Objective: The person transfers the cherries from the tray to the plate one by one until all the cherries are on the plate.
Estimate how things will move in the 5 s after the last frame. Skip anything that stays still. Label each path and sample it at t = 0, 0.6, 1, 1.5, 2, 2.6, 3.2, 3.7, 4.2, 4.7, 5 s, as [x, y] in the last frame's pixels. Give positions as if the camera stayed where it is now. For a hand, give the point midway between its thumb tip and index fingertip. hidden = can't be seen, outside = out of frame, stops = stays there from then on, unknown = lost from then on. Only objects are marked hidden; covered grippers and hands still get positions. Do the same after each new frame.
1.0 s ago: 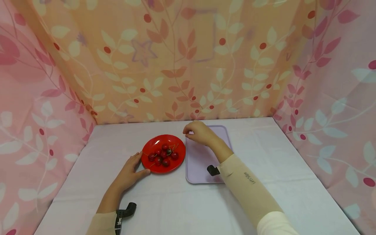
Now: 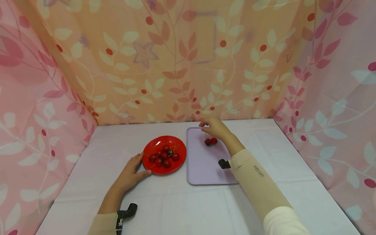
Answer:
dark red cherry: [208, 142] [208, 142] [208, 142] [206, 144] [202, 140] [191, 135] [178, 137] [174, 141] [171, 145] [167, 147] [168, 146]
right hand: [200, 128] [205, 132] [205, 133] [206, 134] [204, 131] [195, 127] [182, 131] [177, 135] [174, 139] [174, 143] [176, 142]

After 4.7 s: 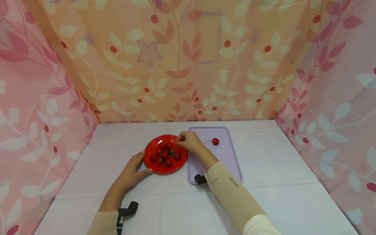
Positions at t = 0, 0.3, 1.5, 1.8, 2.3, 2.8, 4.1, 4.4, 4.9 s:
bright red cherry: [215, 142] [215, 142] hidden hidden hidden hidden hidden [212, 144] [204, 140]
right hand: [176, 143] [178, 141] [196, 133] [200, 135] [205, 138] [207, 141] [207, 141] [207, 138] [205, 135]

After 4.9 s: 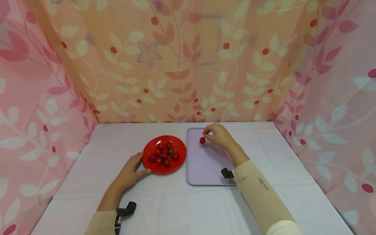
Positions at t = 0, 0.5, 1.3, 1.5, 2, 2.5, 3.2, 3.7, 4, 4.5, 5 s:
bright red cherry: [203, 140] [199, 140] [191, 139] [187, 139] [177, 141] [169, 145] [164, 148] stops
right hand: [204, 136] [201, 136] [194, 134] [190, 133] [180, 134] [170, 136] [166, 142] [166, 145] [168, 146] [172, 145] [180, 144]

